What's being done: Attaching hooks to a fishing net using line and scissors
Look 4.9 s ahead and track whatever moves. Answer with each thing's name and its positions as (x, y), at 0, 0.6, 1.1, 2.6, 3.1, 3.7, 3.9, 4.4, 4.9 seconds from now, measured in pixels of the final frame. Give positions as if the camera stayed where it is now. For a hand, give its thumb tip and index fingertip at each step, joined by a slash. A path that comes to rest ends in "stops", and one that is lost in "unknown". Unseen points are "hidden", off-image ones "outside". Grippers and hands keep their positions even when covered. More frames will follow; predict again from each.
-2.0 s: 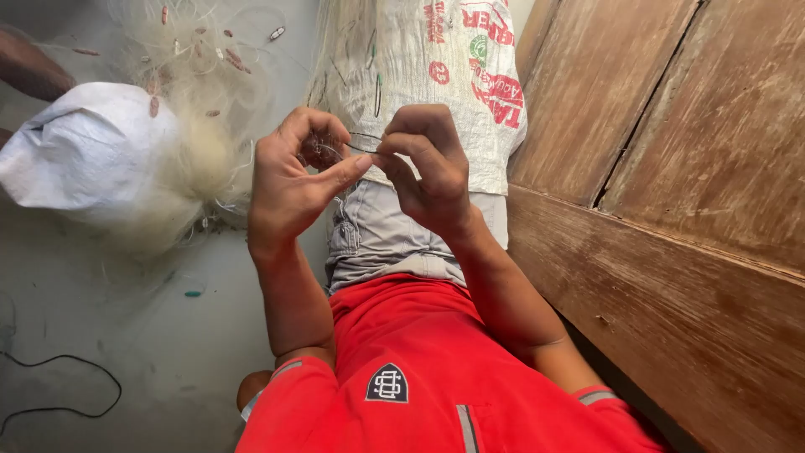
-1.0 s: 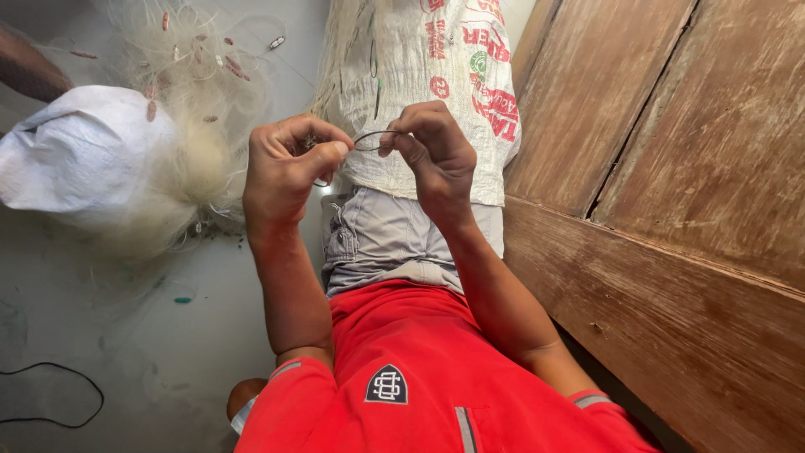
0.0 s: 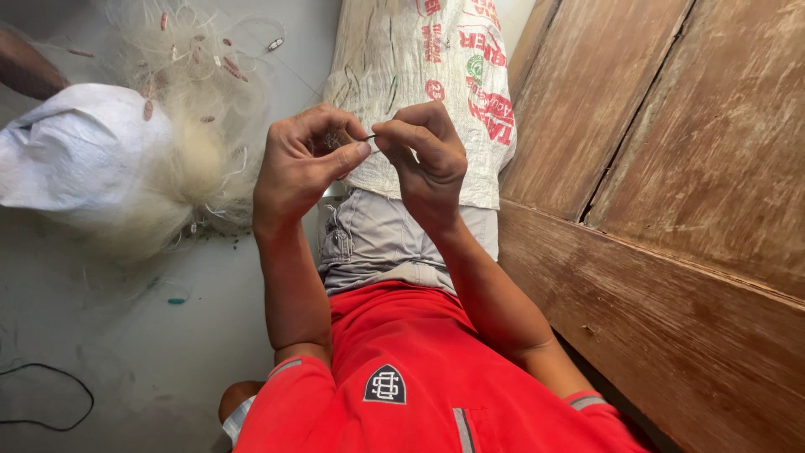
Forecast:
black ring with green joint: (372, 137) (371, 104) (372, 109) (373, 123) (409, 125) (390, 127) (378, 118) (390, 129) (401, 122)
clear nylon fishing net: (330, 131) (334, 106) (338, 108) (332, 110) (320, 129) (324, 127) (332, 131) stops
left hand: (367, 147)/(363, 139) (360, 130)/(350, 126) (368, 131)/(362, 130) (360, 136)/(358, 134) (334, 134)/(337, 137) (367, 141)/(360, 134) (374, 148)/(369, 134) stops
right hand: (378, 135)/(375, 128) (406, 109)/(403, 83) (380, 105)/(384, 105) (390, 118)/(393, 101) (429, 115)/(433, 113) (413, 120)/(411, 100) (395, 120)/(396, 91) (404, 127)/(399, 124) (417, 115)/(412, 113)

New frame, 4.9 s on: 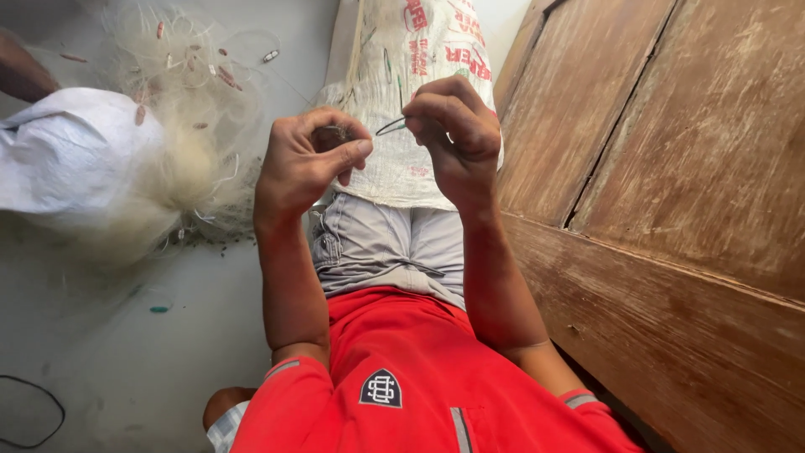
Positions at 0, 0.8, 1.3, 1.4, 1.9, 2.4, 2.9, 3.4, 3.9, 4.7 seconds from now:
black ring with green joint: (395, 126) (391, 123) (399, 120) (395, 123) (404, 112) (398, 117) (393, 120) (399, 117) (394, 122) (395, 147)
clear nylon fishing net: (332, 131) (317, 108) (326, 115) (327, 117) (321, 115) (312, 120) (316, 123) (309, 113) (305, 115) (327, 111)
left hand: (369, 150)/(369, 140) (326, 131)/(324, 108) (356, 147)/(339, 107) (361, 145)/(338, 107) (356, 136)/(333, 110) (345, 139)/(324, 120) (357, 146)/(333, 117) (347, 126)/(322, 108) (339, 128)/(310, 109) (364, 136)/(338, 110)
right hand: (409, 120)/(405, 117) (402, 131)/(408, 122) (421, 106)/(417, 107) (409, 117)/(409, 115) (418, 111)/(402, 98) (415, 115)/(410, 96) (422, 126)/(409, 119) (429, 104)/(415, 97) (429, 120)/(417, 113) (404, 175)/(400, 170)

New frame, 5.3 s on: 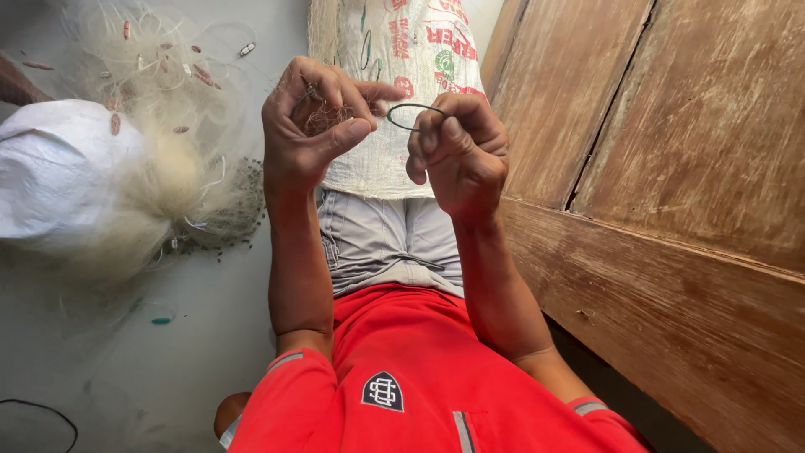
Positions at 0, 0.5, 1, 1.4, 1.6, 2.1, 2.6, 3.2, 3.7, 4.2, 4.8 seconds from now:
black ring with green joint: (414, 117) (403, 127) (359, 144) (373, 119) (369, 117) (379, 115) (372, 114) (352, 103) (340, 101) (350, 97) (347, 87)
clear nylon fishing net: (321, 108) (316, 104) (301, 99) (296, 113) (293, 114) (279, 111) (285, 108) (273, 113) (262, 112) (270, 111) (264, 103)
left hand: (367, 129)/(333, 103) (362, 115)/(324, 97) (350, 113)/(316, 94) (345, 135)/(316, 108) (343, 138)/(312, 106) (323, 127)/(289, 113) (336, 124)/(298, 102) (331, 117)/(276, 104) (319, 104)/(263, 100) (332, 106)/(277, 101) (324, 93)/(270, 93)
right hand: (453, 123)/(442, 115) (440, 146)/(433, 144) (363, 175)/(356, 171) (372, 155)/(363, 145) (362, 149)/(364, 144) (370, 149)/(379, 155) (355, 146)/(360, 148) (393, 107)/(413, 85) (369, 93)/(363, 81) (385, 77)/(371, 66) (387, 65)/(380, 66)

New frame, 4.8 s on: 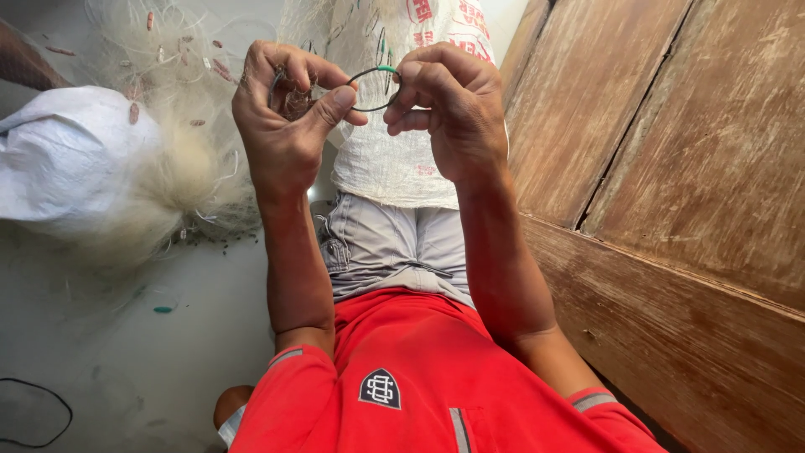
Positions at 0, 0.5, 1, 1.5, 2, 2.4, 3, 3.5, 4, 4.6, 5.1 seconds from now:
black ring with green joint: (374, 88) (371, 71) (391, 74) (397, 74) (386, 85) (353, 133) (354, 161) (406, 163) (400, 179) (359, 163) (358, 176)
clear nylon fishing net: (293, 98) (290, 95) (303, 99) (295, 99) (288, 109) (277, 129) (268, 167) (293, 154) (293, 163) (303, 155) (330, 150)
black ring with green joint: hidden hidden hidden hidden hidden hidden hidden (293, 174) (247, 165) (297, 141) hidden
left hand: (351, 92)/(300, 88) (345, 82)/(291, 79) (373, 95)/(317, 94) (342, 92)/(307, 89) (331, 109)/(291, 92) (310, 145)/(272, 118) (283, 181)/(267, 175) (288, 166)/(310, 154) (264, 177)/(280, 177) (291, 156)/(282, 151) (322, 177)/(315, 162)
right hand: (414, 69)/(406, 70) (413, 72)/(402, 66) (404, 77)/(410, 26) (423, 84)/(420, 69) (407, 121)/(403, 119) (345, 168)/(360, 162) (351, 190)/(365, 182) (421, 181)/(434, 151) (415, 202)/(429, 154) (371, 186)/(380, 149) (379, 185)/(378, 160)

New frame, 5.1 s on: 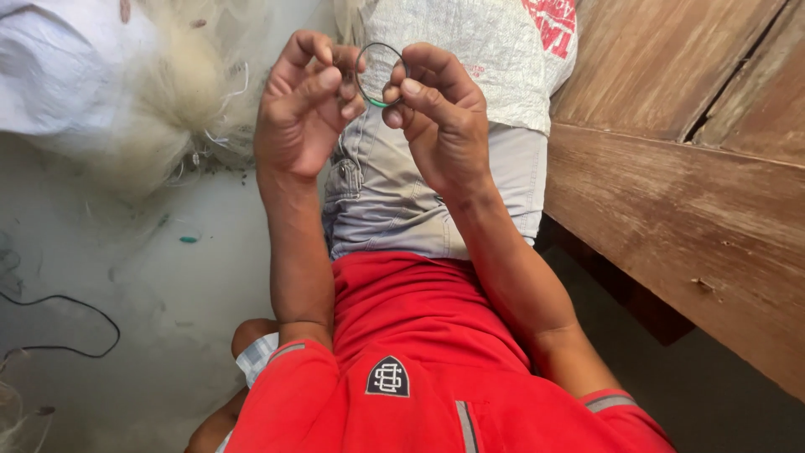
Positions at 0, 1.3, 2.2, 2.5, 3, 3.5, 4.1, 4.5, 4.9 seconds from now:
black ring with green joint: (381, 76) outside outside outside outside outside (381, 92) hidden hidden
clear nylon fishing net: (342, 38) outside outside outside outside outside outside outside outside
left hand: (334, 78)/(323, 57) (415, 14)/(421, 16) outside outside outside outside (349, 14)/(356, 12) outside outside
right hand: (410, 89)/(408, 51) outside outside outside outside outside (383, 52)/(381, 38) (545, 252)/(545, 239) (619, 254)/(626, 248)

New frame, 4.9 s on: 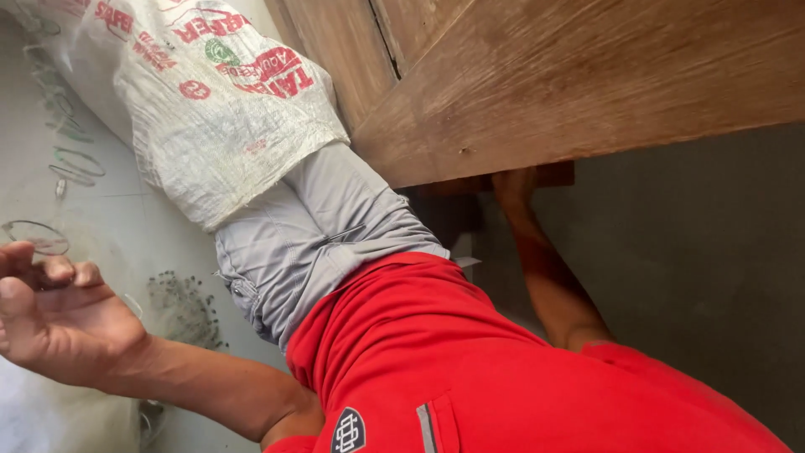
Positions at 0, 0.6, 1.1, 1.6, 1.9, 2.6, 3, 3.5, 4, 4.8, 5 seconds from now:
clear nylon fishing net: (69, 113) (60, 182) (55, 169) (127, 192) (131, 194) (130, 205) (143, 208) (151, 215) (145, 227) (147, 227) (134, 231)
left hand: (3, 283)/outside (65, 278)/(45, 265) (70, 280)/(48, 271) (142, 254)/(119, 251) (153, 247)/(134, 239) (137, 268)/(119, 263) (198, 249)/(138, 238) (195, 264)/(158, 245) (170, 266)/(143, 256) (160, 273)/(145, 266) (138, 278)/(128, 278)
right hand: (501, 170)/(502, 161) (455, 253)/(448, 250) (102, 190)/(97, 194) (223, 214)/(220, 213) (230, 192)/(228, 193) (199, 188)/(198, 187) (232, 222)/(233, 222) (255, 218)/(259, 214) (220, 224)/(221, 221) (195, 253)/(193, 244) (193, 260)/(192, 250)

